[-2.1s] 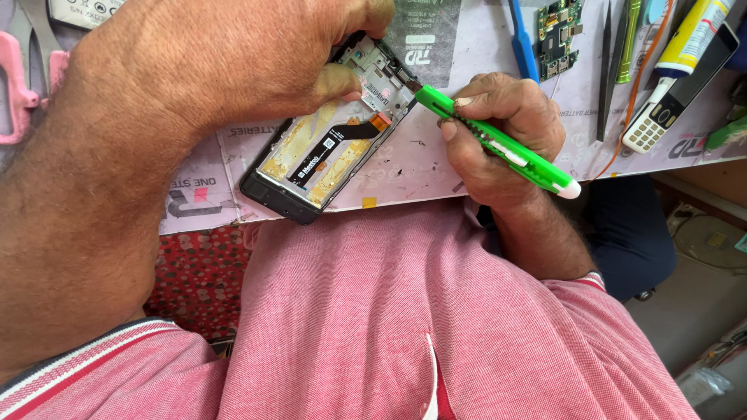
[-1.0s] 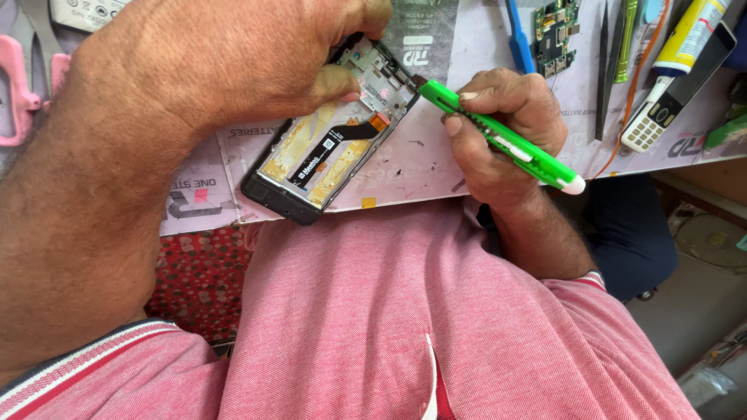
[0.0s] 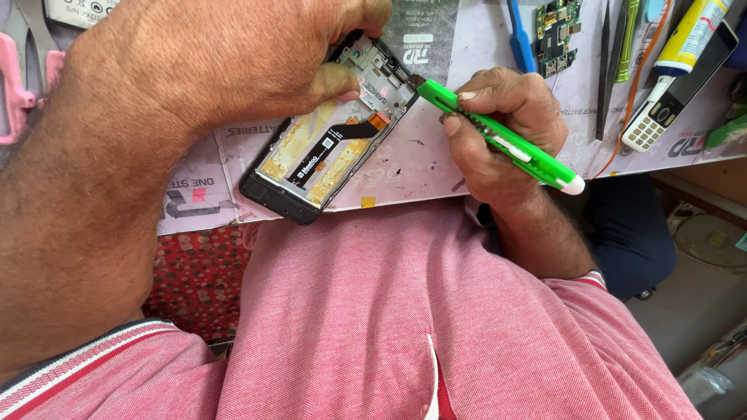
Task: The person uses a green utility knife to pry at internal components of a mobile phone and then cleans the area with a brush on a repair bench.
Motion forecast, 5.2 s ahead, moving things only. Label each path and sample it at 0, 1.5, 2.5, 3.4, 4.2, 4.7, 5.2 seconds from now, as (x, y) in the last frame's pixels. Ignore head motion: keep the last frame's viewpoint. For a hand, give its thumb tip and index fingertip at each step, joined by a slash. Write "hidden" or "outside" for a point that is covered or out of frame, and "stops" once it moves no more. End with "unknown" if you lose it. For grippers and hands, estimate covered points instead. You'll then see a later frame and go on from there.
green utility knife: (498, 135) (495, 140) (493, 138) (498, 138) (510, 120) (498, 117) (508, 122)
opened black smartphone: hidden (326, 130) (326, 129) (328, 129) (328, 116) (327, 110) (330, 120)
right hand: (452, 112)/(477, 102) (448, 118)/(472, 105) (448, 115)/(471, 103) (455, 114)/(477, 102) (466, 94)/(489, 84) (455, 91)/(477, 84) (460, 98)/(486, 89)

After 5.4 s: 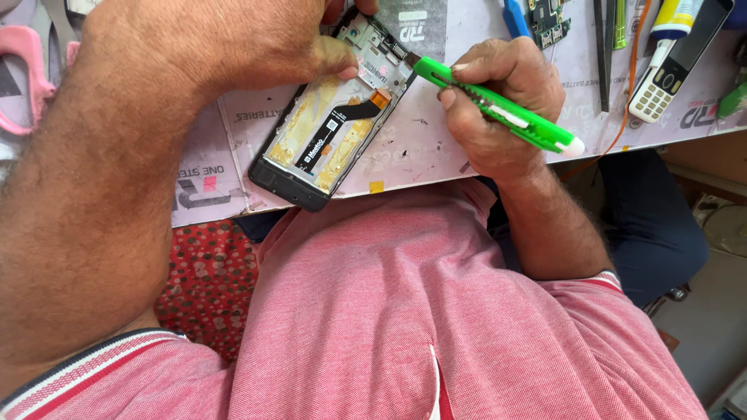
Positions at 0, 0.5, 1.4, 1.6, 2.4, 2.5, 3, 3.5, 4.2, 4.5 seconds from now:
green utility knife: (496, 105) (497, 111) (492, 118) (494, 118) (488, 123) (492, 122) (491, 126) (487, 128) (486, 127) (492, 122)
left hand: (357, 75)/(350, 23) (356, 77)/(369, 21) (354, 78)/(363, 23) (353, 77)/(364, 25) (353, 72)/(359, 27) stops
right hand: (453, 83)/(475, 76) (450, 87)/(474, 77) (447, 93)/(471, 81) (446, 93)/(472, 81) (443, 99)/(468, 85) stops

